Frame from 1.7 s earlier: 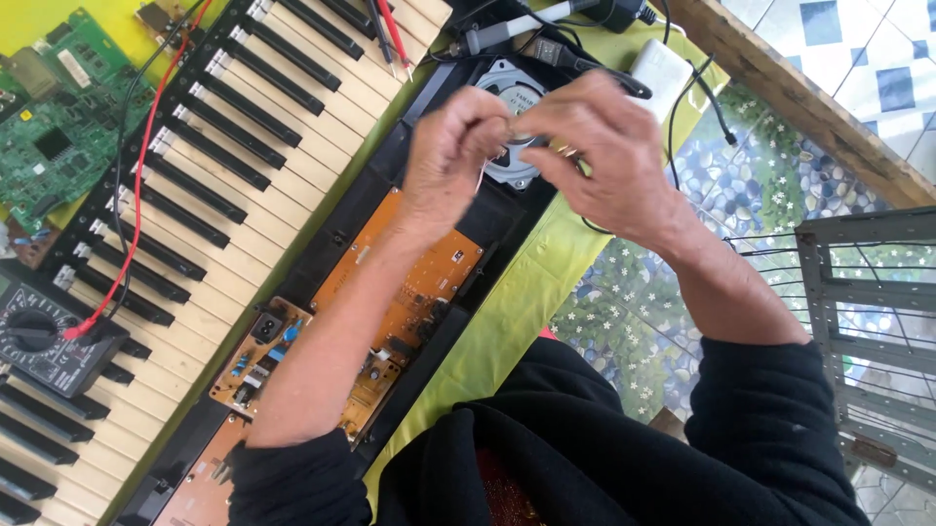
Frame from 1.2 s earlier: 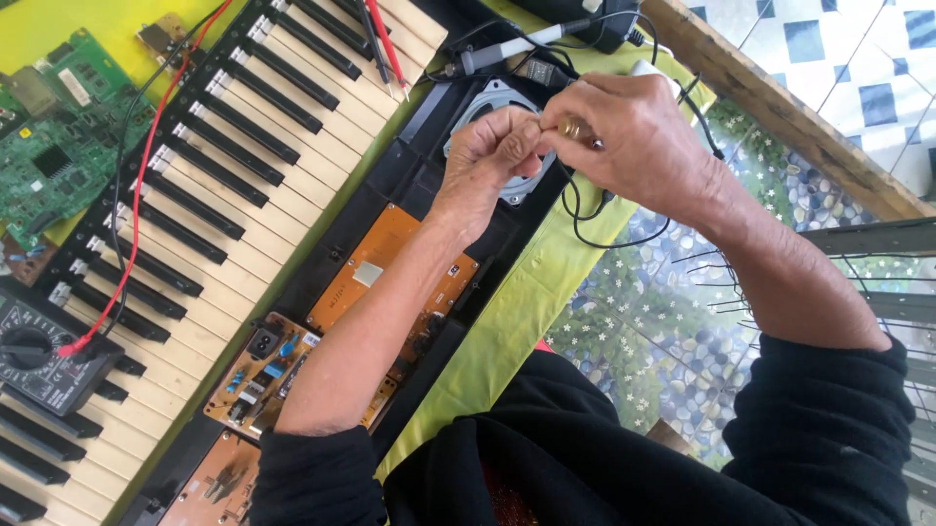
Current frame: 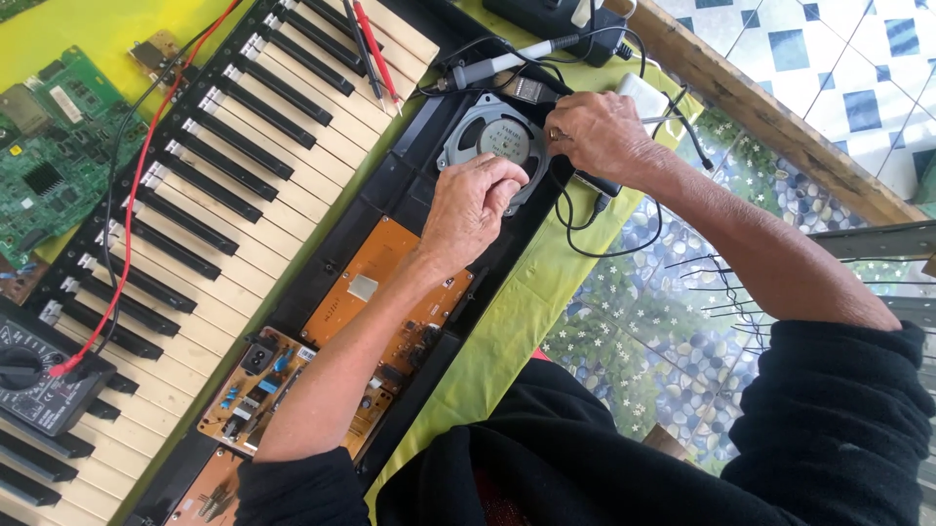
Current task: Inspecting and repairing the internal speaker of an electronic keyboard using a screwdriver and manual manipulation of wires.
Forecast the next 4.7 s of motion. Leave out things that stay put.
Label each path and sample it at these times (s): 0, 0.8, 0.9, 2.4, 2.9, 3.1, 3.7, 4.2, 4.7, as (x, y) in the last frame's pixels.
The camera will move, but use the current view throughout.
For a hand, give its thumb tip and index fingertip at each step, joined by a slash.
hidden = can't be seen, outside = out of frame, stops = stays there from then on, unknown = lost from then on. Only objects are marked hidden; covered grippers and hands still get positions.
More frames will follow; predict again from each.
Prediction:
metal screwdriver with brass-capped handle: (600, 127) (601, 124) (603, 128) (622, 151) (620, 150) (619, 151) (621, 148) (620, 149) (632, 146)
left hand: (510, 179)/(523, 185) (502, 173)/(516, 177) (506, 171)/(518, 176) (529, 135)/(544, 147) (548, 131)/(557, 136) (552, 133)/(556, 139) (545, 145)/(549, 143) (545, 138)/(549, 142) (553, 138)/(551, 147)
right hand: (548, 150)/(554, 135) (552, 140)/(561, 129) (551, 138)/(564, 128) (622, 148)/(627, 144) (626, 148)/(621, 145) (628, 147)/(621, 143) (631, 143)/(624, 139) (628, 145)/(623, 141) (647, 141)/(639, 137)

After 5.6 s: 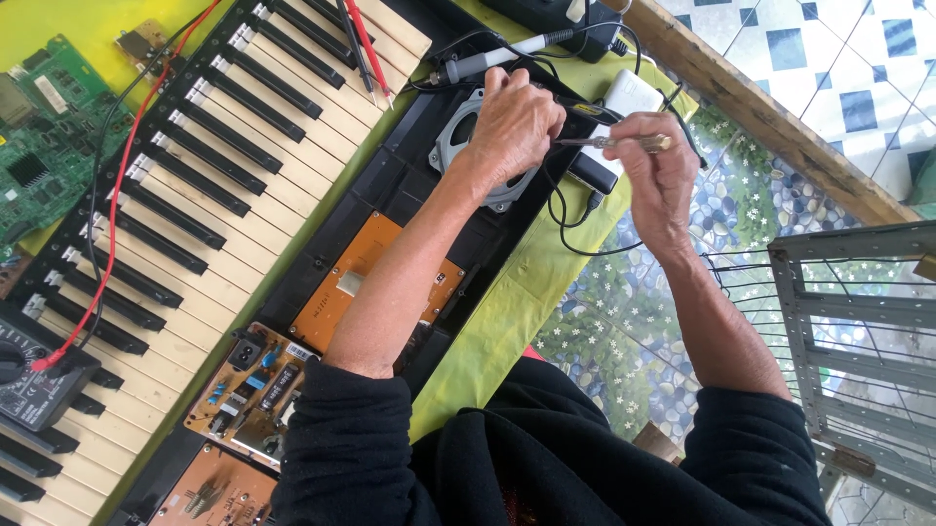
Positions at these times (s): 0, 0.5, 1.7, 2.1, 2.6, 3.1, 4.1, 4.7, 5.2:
metal screwdriver with brass-capped handle: (614, 142) (617, 133) (593, 131) (590, 131) (593, 129) (596, 129) (593, 122) stops
left hand: (550, 133)/(548, 139) (584, 124)/(587, 118) (532, 121)/(533, 132) (520, 132)/(521, 134) (516, 133)/(519, 139) (497, 131)/(501, 142) (472, 143)/(474, 150) (463, 149)/(463, 156) (465, 148)/(466, 154)
right hand: (625, 135)/(617, 132) (581, 110)/(580, 106) (540, 129)/(555, 131) (539, 148)/(553, 129) (551, 143)/(550, 127) (540, 144)/(549, 122) (559, 133)/(558, 126) (552, 137)/(560, 126) (548, 138)/(560, 126)

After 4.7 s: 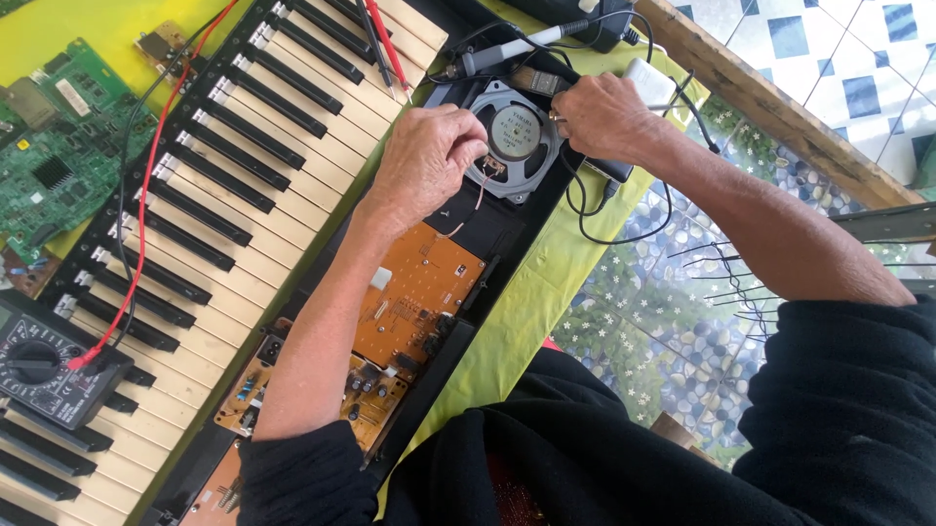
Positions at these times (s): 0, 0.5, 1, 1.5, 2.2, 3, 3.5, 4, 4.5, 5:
metal screwdriver with brass-capped handle: (604, 113) (603, 113) (609, 119) (607, 128) (610, 136) (608, 126) (614, 122) (618, 115) (608, 101) (604, 98)
left hand: (484, 142)/(485, 149) (485, 142)/(486, 147) (531, 135)/(530, 123) (457, 186)/(457, 125) (458, 183)/(461, 120) (454, 185)/(465, 112) (477, 151)/(497, 128) (610, 238)/(599, 183) (579, 237)/(611, 196) (582, 224)/(604, 198)
right hand: (566, 130)/(573, 118) (562, 131)/(574, 119) (562, 126)/(574, 107) (561, 129)/(568, 107) (568, 134)/(572, 135) (565, 131)/(573, 112) (584, 129)/(571, 116) (583, 112)/(567, 112) (554, 121)/(545, 102) (551, 119)/(545, 105)

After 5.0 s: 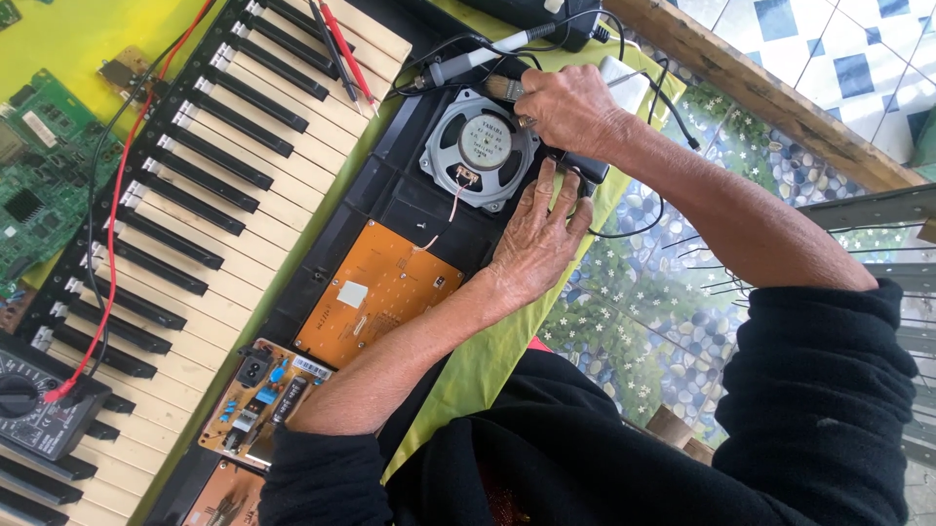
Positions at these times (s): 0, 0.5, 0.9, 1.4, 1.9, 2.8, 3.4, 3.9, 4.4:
metal screwdriver with brass-capped handle: (579, 98) (573, 77) (586, 115) (575, 113) (587, 102) (581, 100) (552, 65) (553, 100) (611, 122)
left hand: (562, 228)/(582, 201) (550, 235)/(580, 198) (559, 231)/(580, 197) (555, 222)/(565, 201) (521, 273)/(545, 243) (499, 297)/(500, 265) (490, 291)/(486, 265) (495, 213)/(493, 181) (535, 140)/(541, 131)
right hand: (528, 122)/(520, 108) (542, 77)/(542, 75) (566, 120)/(571, 114) (566, 113)/(568, 108) (585, 94)/(587, 96) (533, 112)/(514, 100) (506, 97)/(500, 89) (537, 106)/(533, 100) (528, 139)/(544, 132)

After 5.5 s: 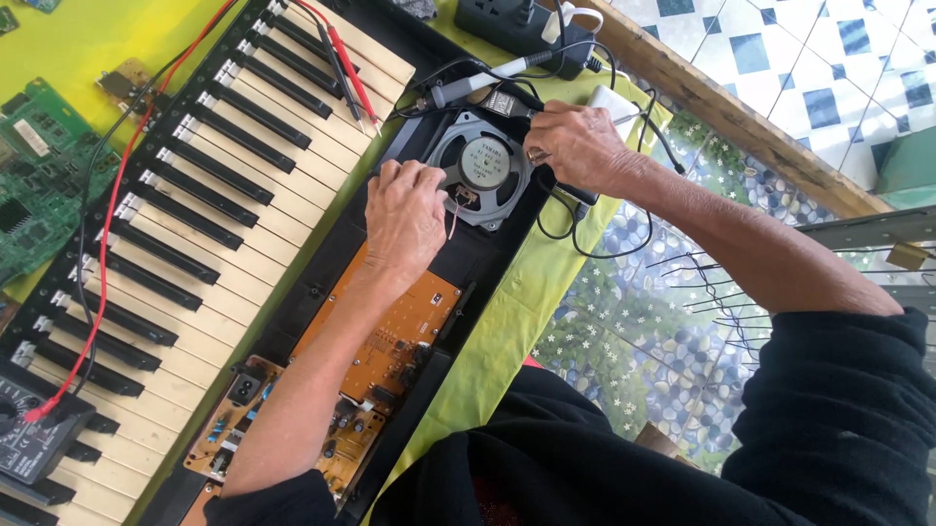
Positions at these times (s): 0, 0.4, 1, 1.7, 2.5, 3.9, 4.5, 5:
metal screwdriver with brass-capped handle: (582, 134) (580, 132) (581, 130) (575, 132) (581, 140) (577, 140) (615, 118) (595, 157)
left hand: (438, 195)/(438, 180) (437, 194)/(435, 175) (432, 191)/(436, 179) (428, 192)/(433, 176) (431, 186)/(432, 176) (525, 149)/(528, 152) (518, 165)/(515, 168) (515, 157)/(535, 159)
right hand: (545, 162)/(543, 156) (530, 162)/(532, 134) (528, 157)/(534, 133) (534, 152)/(538, 142) (529, 150)/(541, 129) (534, 141)/(546, 134) (586, 115)/(579, 126) (589, 161)/(589, 149)

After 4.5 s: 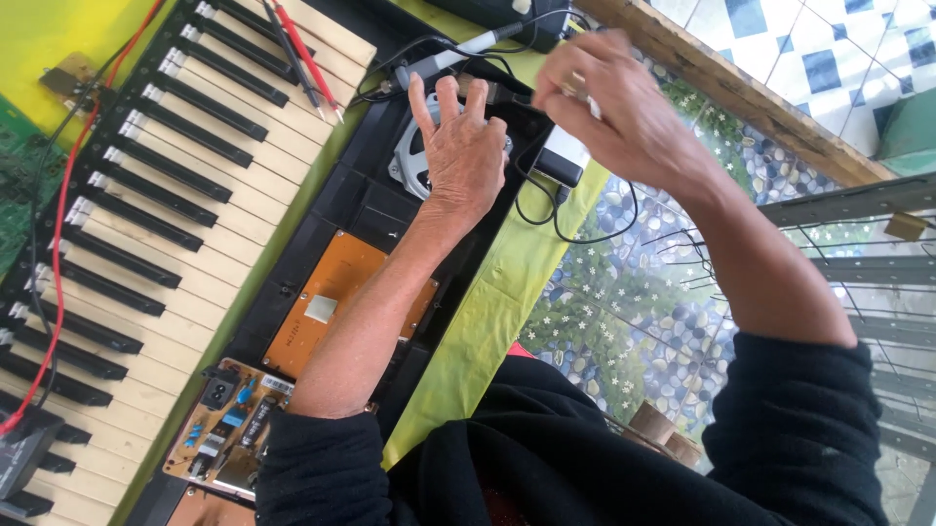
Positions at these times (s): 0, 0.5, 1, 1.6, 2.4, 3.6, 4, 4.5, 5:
metal screwdriver with brass-capped handle: (581, 95) (562, 139) (556, 140) (553, 138) (559, 127) (537, 133) (557, 127) (540, 138) (550, 133)
left hand: (493, 148)/(489, 151) (489, 140)/(510, 141) (492, 139)/(513, 138) (498, 143)/(510, 145) (509, 139)/(503, 160) (483, 142)/(490, 162) (521, 142)/(503, 154) (481, 144)/(497, 162) (514, 131)/(513, 162)
right hand: (549, 94)/(544, 106) (556, 144)/(556, 130) (551, 144)/(550, 134) (540, 141)/(547, 133) (563, 112)/(559, 115) (540, 123)/(566, 120) (545, 156)/(571, 119) (561, 129)/(587, 146) (575, 116)/(572, 124)

